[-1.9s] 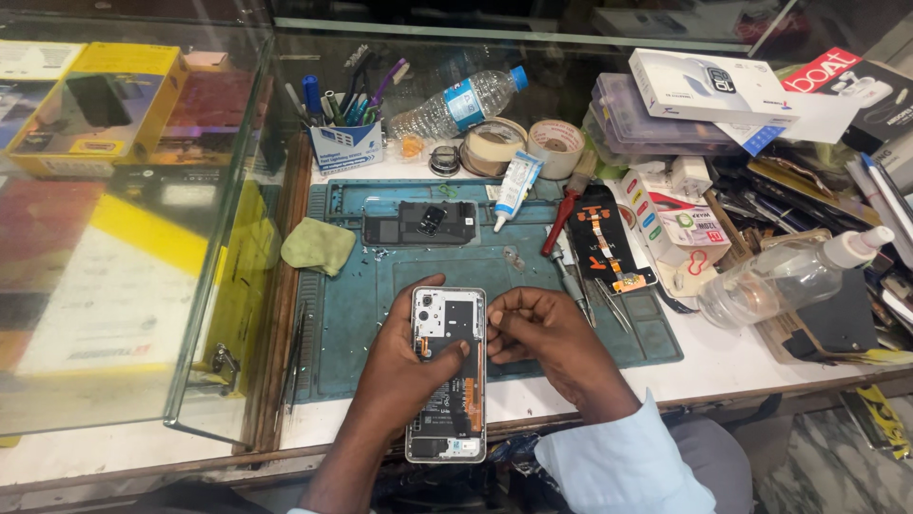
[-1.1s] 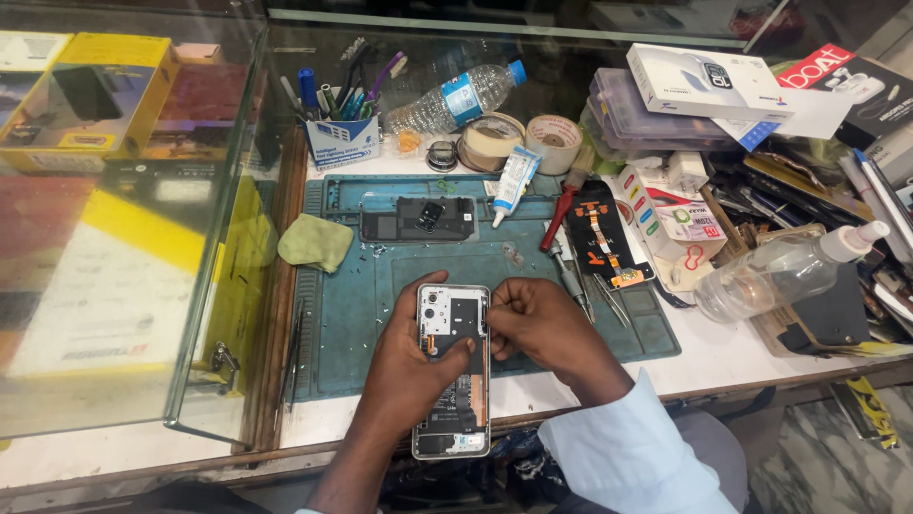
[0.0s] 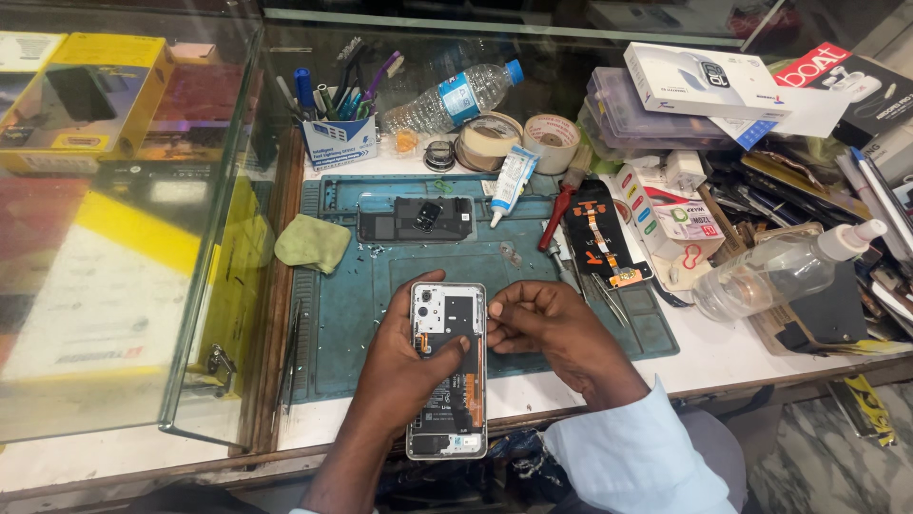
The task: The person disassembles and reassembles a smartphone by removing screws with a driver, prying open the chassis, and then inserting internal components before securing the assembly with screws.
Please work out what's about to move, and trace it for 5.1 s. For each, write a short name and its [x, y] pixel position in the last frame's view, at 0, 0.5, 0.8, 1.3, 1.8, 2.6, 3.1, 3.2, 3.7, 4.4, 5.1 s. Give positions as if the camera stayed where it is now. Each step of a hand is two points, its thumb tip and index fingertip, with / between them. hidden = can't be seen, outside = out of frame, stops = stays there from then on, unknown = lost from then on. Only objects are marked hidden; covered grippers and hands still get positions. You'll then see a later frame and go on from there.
smartphone with back cover removed: [448, 371] [445, 362] [446, 357] [452, 336] [474, 317] [434, 312] stops
left hand: [465, 344]/[442, 276] [467, 315]/[460, 303] [472, 306]/[465, 292] [482, 287]/[470, 272] [387, 273]/[438, 259] [449, 312]/[438, 289] [459, 304]/[440, 281] stops
right hand: [499, 306]/[492, 313] [499, 304]/[490, 306] [502, 298]/[492, 303] [510, 307]/[499, 294] [517, 328]/[515, 307] [496, 350]/[484, 345] [487, 339]/[481, 341] [486, 339]/[480, 344] [488, 343]/[483, 343] [492, 347]/[490, 347] [492, 349]/[490, 346]

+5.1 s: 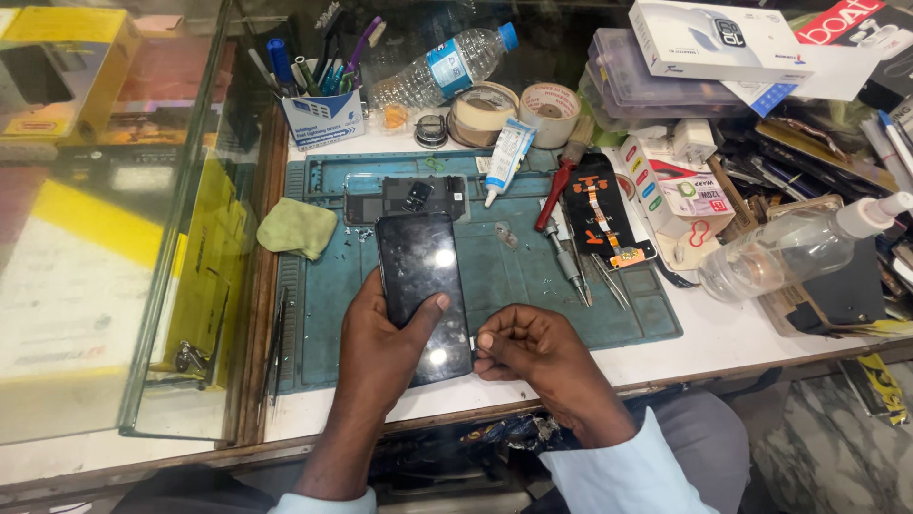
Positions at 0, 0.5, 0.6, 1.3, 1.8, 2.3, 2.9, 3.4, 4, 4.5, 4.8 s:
smartphone with back cover removed: [424, 300] [423, 300] [422, 300] [408, 298] [400, 300] [399, 300] [400, 300] [403, 298] [423, 273] [447, 339] [433, 315]
small SIM card tray: [474, 343] [474, 342] [475, 342] [491, 314] [450, 207] stops
left hand: [444, 299]/[428, 270] [444, 298]/[428, 276] [444, 297]/[428, 275] [427, 294]/[412, 272] [419, 295]/[401, 271] [421, 295]/[402, 270] [422, 297]/[403, 270] [420, 292]/[406, 270] [358, 270]/[418, 235] [402, 316]/[432, 312] [406, 321]/[421, 298]
right hand: [485, 342]/[483, 338] [487, 343]/[479, 332] [486, 343]/[480, 333] [499, 310]/[499, 311] [449, 207]/[456, 208] [445, 208]/[463, 208] [452, 206]/[463, 210] [483, 232]/[480, 242] [483, 328]/[491, 306] [531, 321]/[531, 310] [615, 272]/[617, 254]

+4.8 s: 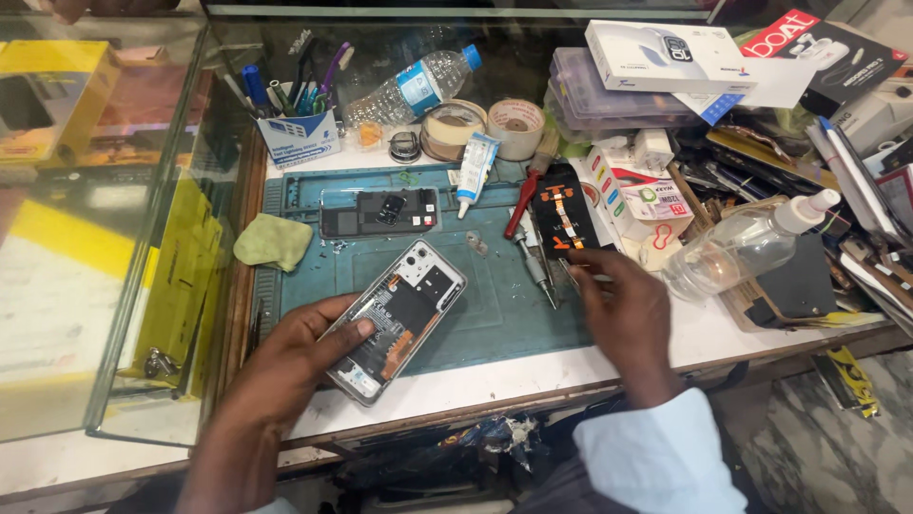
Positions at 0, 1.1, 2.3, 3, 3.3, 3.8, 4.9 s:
smartphone with back cover removed: [395, 321] [403, 299] [402, 325] stops
grey precision screwdriver: [535, 267] [534, 247] [473, 305] [452, 311] stops
left hand: [367, 328]/[385, 306] [397, 362]/[378, 267] [381, 376]/[391, 295] [381, 376]/[390, 294] [378, 377]/[388, 296] stops
right hand: [566, 272]/[567, 254] [533, 241]/[540, 230] [455, 334]/[469, 272] [432, 340]/[434, 282] [448, 327]/[438, 273] [445, 319]/[437, 275] [453, 322]/[438, 273]

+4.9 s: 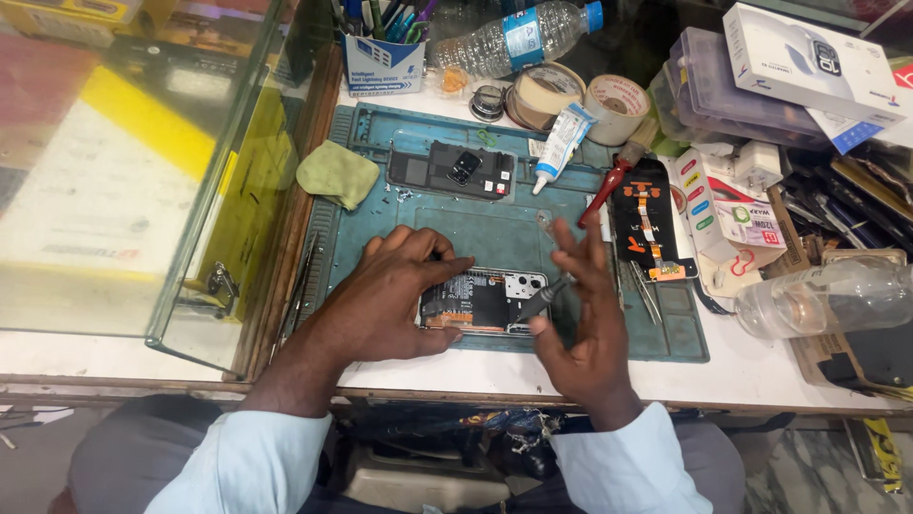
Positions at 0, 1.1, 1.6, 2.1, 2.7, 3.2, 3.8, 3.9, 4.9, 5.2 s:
grey precision screwdriver: [542, 298] [546, 299] [550, 294] [613, 268] [634, 253] [610, 263] [551, 273] [549, 276] stops
right hand: [544, 311]/[553, 258] [548, 316]/[555, 264] [536, 316]/[571, 247] [590, 279]/[631, 229] [618, 250]/[634, 247] [588, 267]/[605, 249] [531, 285]/[562, 231] [526, 289]/[560, 236] [543, 284]/[549, 226] [541, 284]/[549, 228]

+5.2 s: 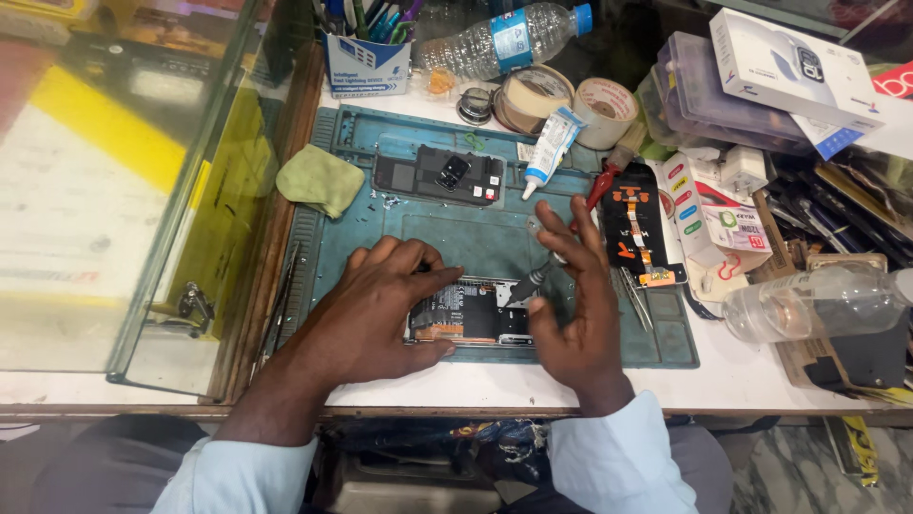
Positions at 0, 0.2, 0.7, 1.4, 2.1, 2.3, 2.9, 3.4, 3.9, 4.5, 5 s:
grey precision screwdriver: [531, 283] [532, 282] [529, 279] [528, 281] [528, 282] [531, 282] [537, 278] [551, 281] [644, 265] [638, 266] [645, 276]
right hand: [529, 294]/[537, 238] [532, 296]/[544, 236] [532, 291]/[539, 234] [531, 289]/[537, 240] [535, 293]/[534, 244] [544, 293]/[539, 241] [527, 292]/[550, 232] [539, 291]/[580, 225] [621, 266]/[637, 255] [621, 262]/[635, 260] [625, 275]/[645, 261]

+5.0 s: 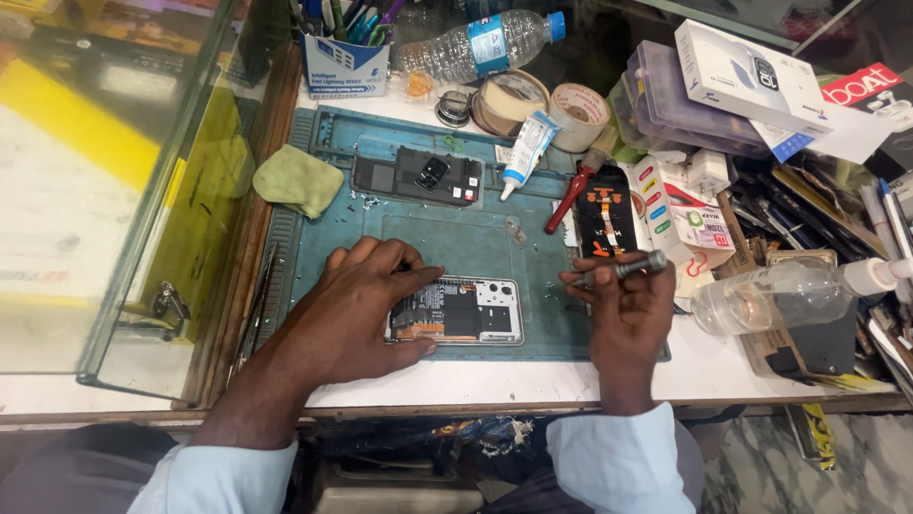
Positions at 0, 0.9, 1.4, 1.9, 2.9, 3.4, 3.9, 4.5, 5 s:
grey precision screwdriver: [621, 270] [567, 305] [567, 307] [567, 311] [564, 300] stops
right hand: [602, 269]/[620, 256] [535, 319]/[580, 267] [534, 320]/[579, 271] [543, 322]/[576, 274] [557, 318]/[570, 257] [555, 313]/[568, 263] [549, 314]/[564, 262] [551, 315]/[555, 269] [563, 315]/[565, 264]

